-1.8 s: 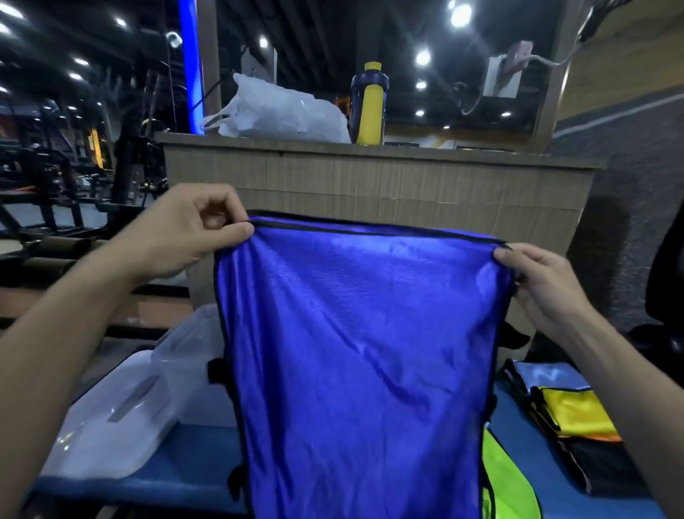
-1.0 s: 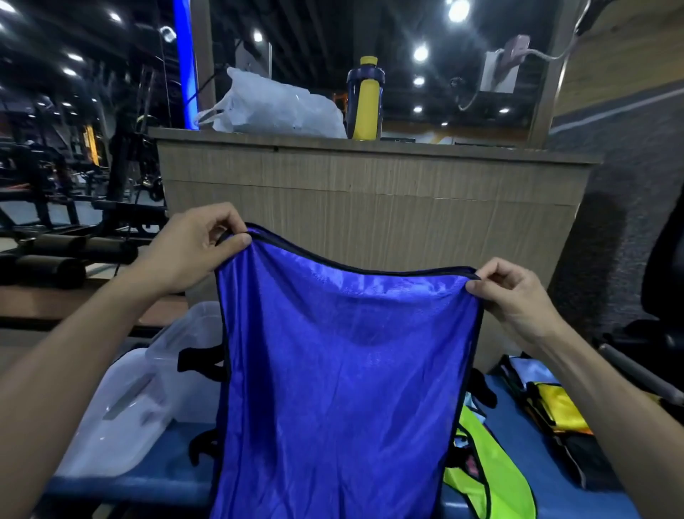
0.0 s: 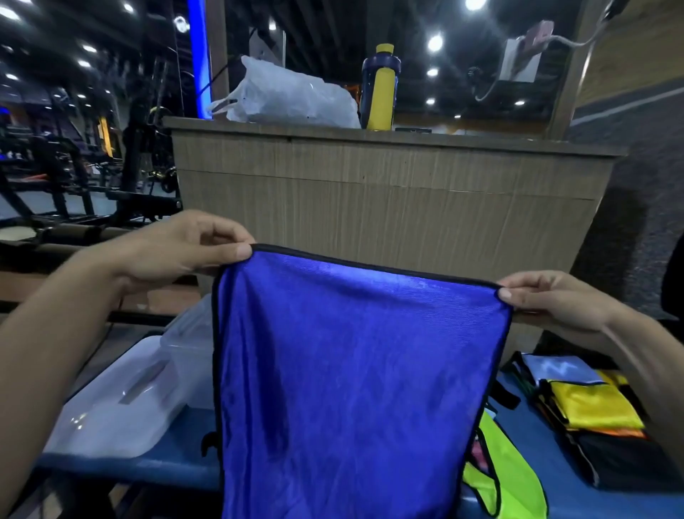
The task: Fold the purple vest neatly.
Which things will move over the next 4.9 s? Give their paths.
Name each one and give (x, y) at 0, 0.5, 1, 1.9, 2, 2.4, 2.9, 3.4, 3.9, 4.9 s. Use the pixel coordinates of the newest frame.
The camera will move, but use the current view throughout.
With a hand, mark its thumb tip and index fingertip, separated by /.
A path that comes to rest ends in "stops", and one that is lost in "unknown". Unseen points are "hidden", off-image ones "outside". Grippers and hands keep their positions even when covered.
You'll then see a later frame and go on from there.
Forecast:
purple satin vest with black trim: (353, 391) (383, 422) (369, 422) (376, 431) (394, 420) (442, 420) (438, 405) (326, 382) (359, 398) (408, 398)
left hand: (250, 253)/(253, 263) (358, 295)/(362, 300) (367, 296)/(371, 291) (359, 284)/(379, 284) (340, 289)/(362, 284) (407, 340)/(416, 302) (388, 336)/(376, 346) (403, 202)/(386, 208) (366, 239)/(350, 244) (386, 228)/(388, 222)
right hand: (502, 302)/(494, 294) (403, 287)/(406, 278) (380, 287)/(387, 280) (403, 299)/(402, 285) (430, 293)/(434, 272) (471, 292)/(466, 273) (470, 275)/(472, 264) (428, 292)/(430, 274) (450, 293)/(438, 276) (491, 265)/(476, 259)

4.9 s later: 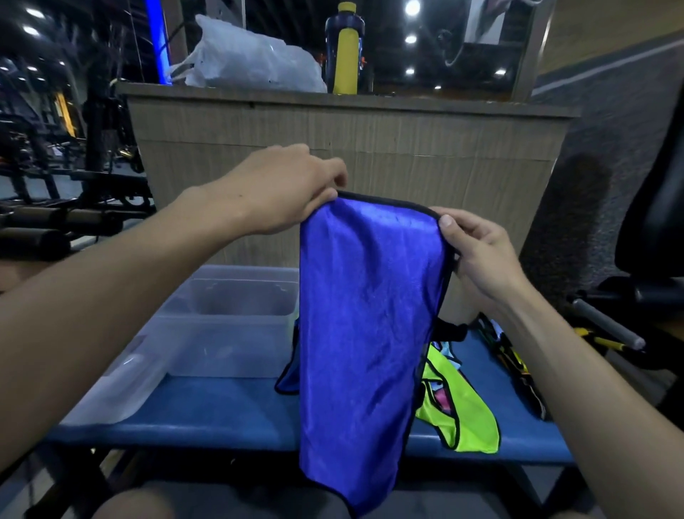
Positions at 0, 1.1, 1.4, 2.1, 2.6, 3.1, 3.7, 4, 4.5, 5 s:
purple satin vest with black trim: (366, 342) (535, 344) (467, 346) (406, 370) (429, 368) (426, 367) (429, 369) (430, 370) (432, 374) (428, 379)
left hand: (339, 185)/(342, 181) (498, 240)/(511, 241) (361, 249)/(369, 251) (357, 348)/(354, 335) (437, 387)/(433, 376) (435, 385)/(434, 376) (435, 379)/(431, 370) (439, 379)/(431, 369) (434, 378)/(426, 370) (435, 358)/(436, 344)
right hand: (440, 219)/(426, 214) (605, 253)/(603, 261) (419, 229)/(420, 233) (364, 294)/(360, 280) (580, 397)/(575, 400) (572, 436)/(590, 451) (576, 426)/(591, 436) (582, 427)/(598, 441) (587, 413)/(605, 427) (573, 424)/(585, 428)

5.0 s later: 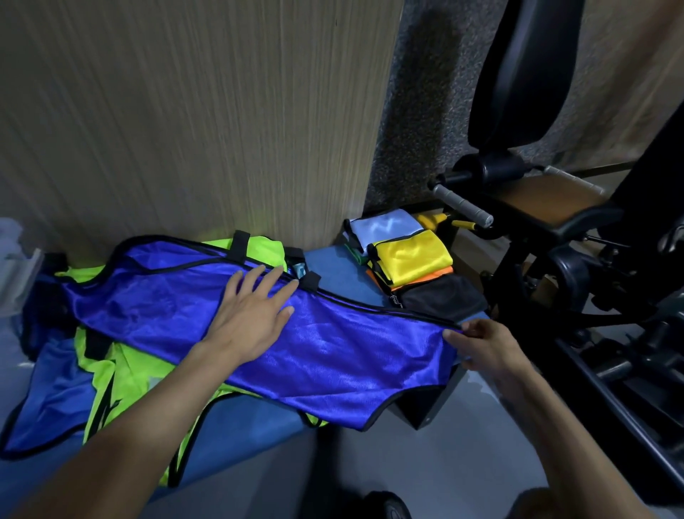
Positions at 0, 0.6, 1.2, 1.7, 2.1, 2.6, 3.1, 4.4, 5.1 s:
purple satin vest with black trim: (283, 334) (284, 335) (298, 341) (282, 342) (280, 341) (264, 337) (227, 311) (228, 327) (224, 322)
left hand: (289, 305)/(290, 283) (295, 281)/(292, 278) (334, 338)/(339, 314) (237, 290)/(229, 262) (219, 278)/(215, 258) (213, 276)/(204, 255) (144, 269)/(164, 240) (158, 249)/(140, 268) (160, 253)/(151, 253)
right hand: (444, 335)/(456, 336) (438, 322)/(445, 332) (468, 292)/(470, 308) (432, 268)/(441, 289) (385, 259)/(396, 277) (338, 252)/(355, 274) (195, 203)/(200, 204) (189, 258)/(199, 260) (201, 259)/(211, 261)

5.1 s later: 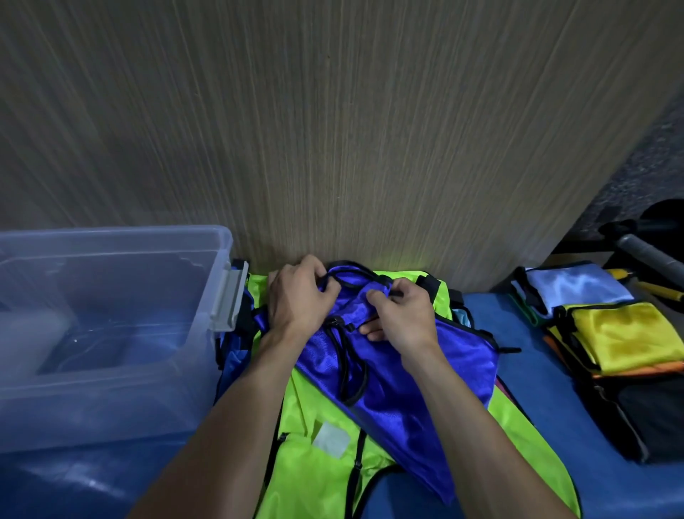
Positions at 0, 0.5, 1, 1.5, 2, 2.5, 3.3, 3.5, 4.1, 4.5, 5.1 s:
purple satin vest with black trim: (387, 369) (392, 376) (388, 389) (375, 440) (341, 458) (337, 460) (363, 422) (404, 405) (424, 423) (413, 437) (422, 438)
left hand: (331, 277)/(323, 276) (354, 269)/(349, 277) (373, 256)/(366, 282) (357, 291)/(340, 302) (308, 304)/(257, 333) (313, 283)/(298, 356) (305, 306)/(274, 348) (313, 305)/(312, 346) (335, 376)/(320, 381) (349, 396)/(303, 419) (342, 388)/(310, 415)
right hand: (372, 293)/(384, 297) (379, 293)/(394, 301) (405, 265)/(413, 286) (384, 286)/(407, 305) (322, 319)/(343, 326) (307, 333)/(297, 332) (431, 369)/(441, 376) (493, 322)/(485, 324) (488, 410)/(493, 394) (426, 507)/(468, 481) (453, 484)/(453, 481)

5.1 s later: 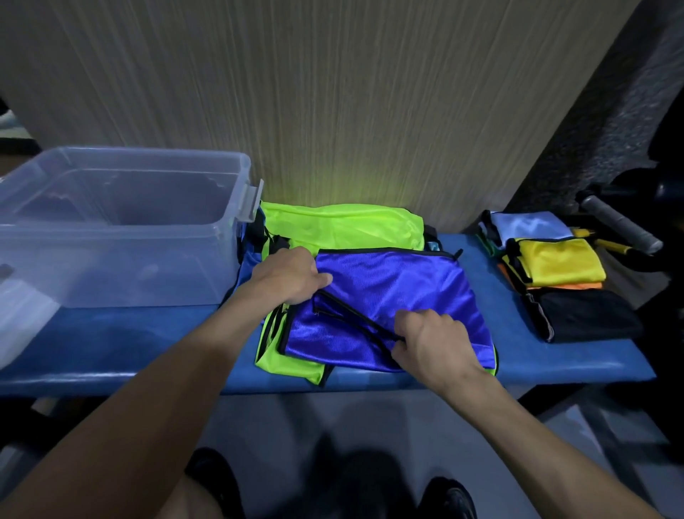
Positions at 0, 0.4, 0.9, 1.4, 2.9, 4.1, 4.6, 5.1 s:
left hand: (331, 274)/(307, 293) (318, 284)/(312, 286) (325, 274)/(308, 301) (326, 264)/(315, 264) (417, 335)/(412, 283) (386, 229)/(389, 230) (397, 272)/(384, 263) (391, 262)/(386, 254)
right hand: (406, 334)/(405, 331) (392, 348)/(399, 347) (400, 361)/(403, 351) (402, 368)/(399, 353) (450, 303)/(456, 312) (454, 304)/(455, 308) stops

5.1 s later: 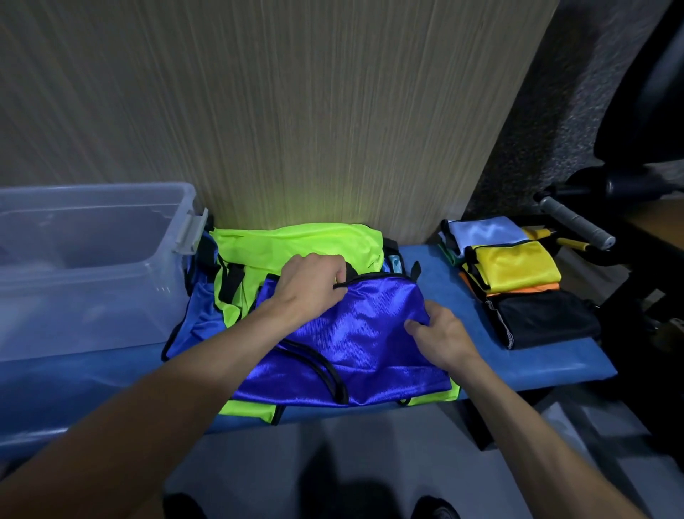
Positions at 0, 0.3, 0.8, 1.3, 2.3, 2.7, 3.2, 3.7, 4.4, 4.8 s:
purple satin vest with black trim: (344, 340) (343, 341) (345, 340) (342, 339) (282, 335) (283, 337) (285, 338) (282, 329) (329, 309) (307, 309)
left hand: (346, 282)/(340, 274) (361, 297)/(335, 285) (329, 286)/(343, 263) (285, 289)/(280, 265) (256, 286)/(255, 304) (257, 290)/(246, 274) (252, 394)/(258, 381) (266, 393)/(266, 361) (275, 234)/(289, 219) (272, 263)/(277, 254)
right hand: (411, 319)/(410, 322) (410, 320)/(409, 323) (410, 310)/(417, 321) (407, 309)/(406, 325) (238, 369)/(241, 326) (299, 395)/(298, 373) (310, 405)/(298, 380) (317, 373)/(311, 362) (348, 225)/(359, 218) (343, 322)/(350, 312)

